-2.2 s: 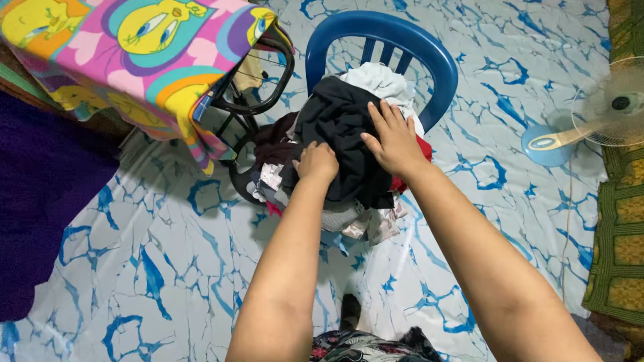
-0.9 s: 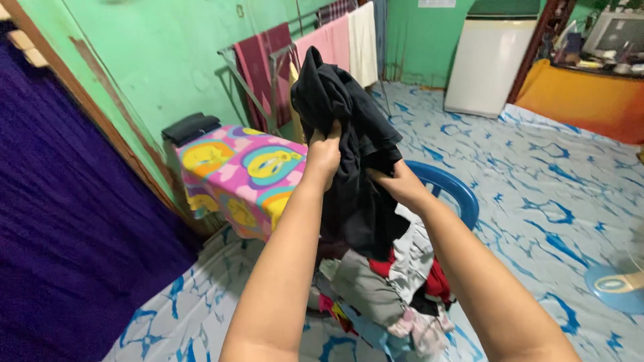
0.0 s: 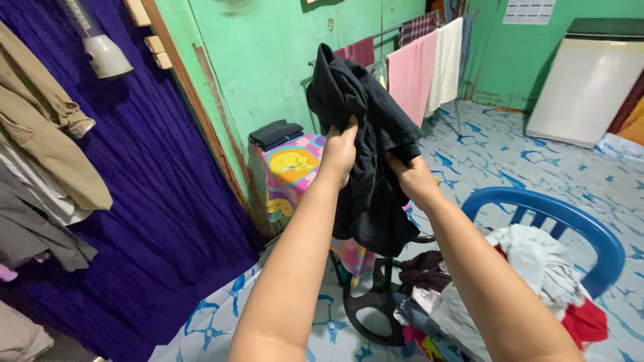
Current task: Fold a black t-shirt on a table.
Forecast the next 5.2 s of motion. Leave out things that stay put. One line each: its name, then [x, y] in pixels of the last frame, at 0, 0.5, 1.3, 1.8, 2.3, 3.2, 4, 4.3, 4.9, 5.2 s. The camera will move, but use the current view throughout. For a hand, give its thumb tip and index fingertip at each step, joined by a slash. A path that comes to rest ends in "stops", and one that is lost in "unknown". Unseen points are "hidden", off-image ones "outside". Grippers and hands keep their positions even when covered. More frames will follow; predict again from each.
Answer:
black t-shirt with blue print: [367, 151] [336, 126] [328, 117] [339, 123] [337, 141] [342, 165] [341, 123] [343, 119] [331, 134] [337, 133]
left hand: [353, 116]/[351, 108] [320, 98]/[321, 94] [312, 95]/[321, 101] [329, 99]/[335, 108] [342, 105]/[339, 104] [341, 175]/[342, 170] [302, 91]/[313, 95] [287, 91]/[298, 90] [299, 80]/[312, 83] [333, 111]/[323, 105]
right hand: [388, 157]/[382, 150] [356, 121]/[351, 120] [340, 110]/[341, 101] [349, 113]/[364, 99] [345, 130]/[349, 130] [357, 178]/[361, 172] [402, 99]/[396, 97] [416, 115]/[412, 111] [357, 142]/[359, 142] [349, 102]/[347, 92]

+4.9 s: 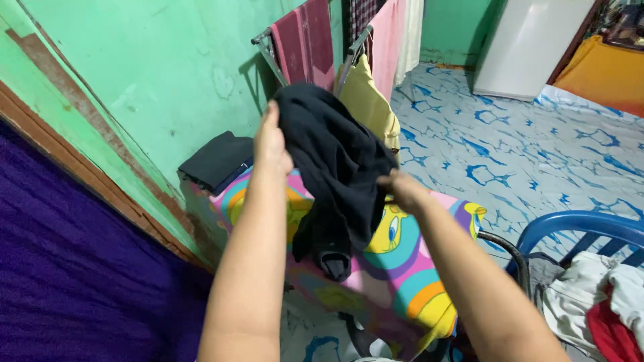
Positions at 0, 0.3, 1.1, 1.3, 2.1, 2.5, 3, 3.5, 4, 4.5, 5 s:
black t-shirt with blue print: [337, 176] [352, 178] [343, 180] [343, 179] [353, 208] [351, 206] [367, 190] [354, 220] [356, 170] [365, 192] [362, 197]
left hand: [273, 99]/[297, 97] [340, 143]/[314, 129] [319, 97]/[358, 103] [264, 96]/[308, 97] [335, 195]/[332, 196] [359, 208]/[345, 183] [283, 156]/[288, 149] [334, 191]/[334, 186] [283, 158]/[283, 149] [353, 185]/[339, 179] [347, 150]/[348, 151]
right hand: [378, 179]/[377, 175] [381, 132]/[371, 110] [366, 174]/[370, 171] [396, 138]/[381, 137] [405, 179]/[421, 174] [392, 179]/[384, 173] [448, 161]/[442, 159] [364, 209]/[370, 201] [431, 141]/[418, 137] [403, 154]/[385, 150] [378, 166]/[378, 159]

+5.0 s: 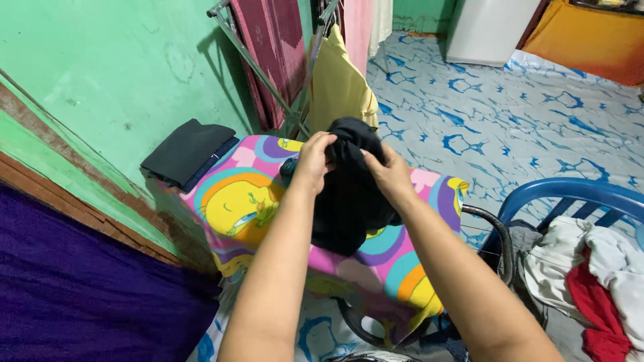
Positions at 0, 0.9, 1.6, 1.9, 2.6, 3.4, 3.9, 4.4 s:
black t-shirt with blue print: [349, 189] [355, 189] [360, 177] [360, 173] [367, 168] [363, 176] [374, 156] [354, 179]
left hand: [330, 138]/[331, 139] [327, 125]/[343, 130] [360, 130]/[332, 99] [333, 127]/[341, 131] [351, 141]/[357, 125] [350, 94]/[353, 85] [331, 143]/[328, 140] [337, 128]/[338, 114]
right hand: [365, 155]/[365, 146] [385, 136]/[393, 134] [394, 108]/[380, 112] [396, 109]/[384, 110] [417, 62]/[405, 67] [379, 144]/[379, 115] [415, 71]/[427, 35] [380, 114]/[370, 97]

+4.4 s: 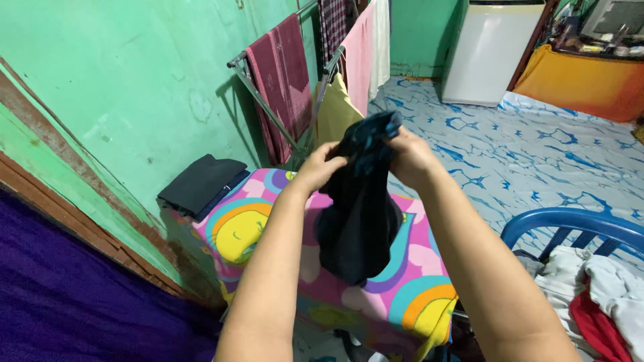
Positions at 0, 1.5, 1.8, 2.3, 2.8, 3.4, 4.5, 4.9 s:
black t-shirt with blue print: [359, 201] [356, 201] [366, 208] [363, 202] [348, 209] [357, 212] [355, 209] [359, 212]
left hand: [342, 156]/[343, 144] [336, 162]/[328, 170] [320, 143]/[325, 149] [319, 144]/[333, 146] [308, 125]/[335, 127] [326, 168]/[335, 166] [316, 157]/[307, 169] [334, 171]/[334, 177]
right hand: [381, 143]/[371, 128] [371, 144]/[355, 130] [394, 142]/[384, 132] [410, 139]/[400, 136] [368, 159]/[361, 159] [403, 146]/[409, 142] [393, 142]/[383, 140] [395, 144]/[383, 141]

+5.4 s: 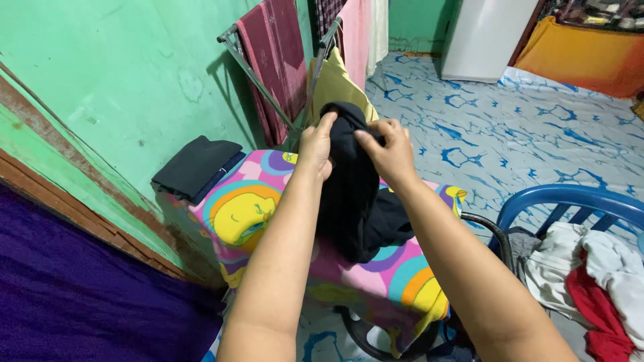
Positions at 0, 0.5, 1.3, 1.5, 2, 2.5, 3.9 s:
black t-shirt with blue print: [354, 191] [356, 196] [357, 190] [355, 194] [361, 193] [344, 198] [323, 187]
left hand: [329, 113]/[338, 120] [340, 118]/[346, 128] [318, 120]/[331, 122] [323, 115]/[344, 122] [350, 136]/[349, 131] [312, 131]/[288, 124] [311, 170]/[309, 171]
right hand: [359, 137]/[368, 128] [373, 127]/[363, 128] [397, 121]/[393, 126] [362, 136]/[365, 139] [402, 87]/[388, 95] [373, 193]/[377, 180] [367, 155]/[365, 157]

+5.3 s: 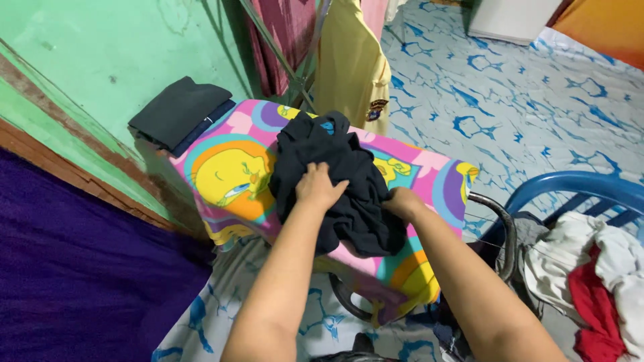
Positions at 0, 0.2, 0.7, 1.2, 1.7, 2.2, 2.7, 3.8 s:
black t-shirt with blue print: [337, 186] [341, 187] [344, 182] [319, 187] [316, 185] [345, 87] [336, 118] [352, 66]
left hand: [343, 182]/[325, 164] [329, 184]/[321, 182] [250, 104]/[258, 113] [191, 105]/[186, 115] [270, 181]/[273, 175] [265, 57]/[264, 41] [223, 41]/[224, 28] outside
right hand: [377, 205]/[388, 202] [389, 183]/[391, 182] [441, 159]/[444, 166] [460, 188]/[462, 182] [354, 211]/[381, 204] [467, 83]/[473, 82] [507, 97]/[500, 98] [619, 57]/[640, 21]

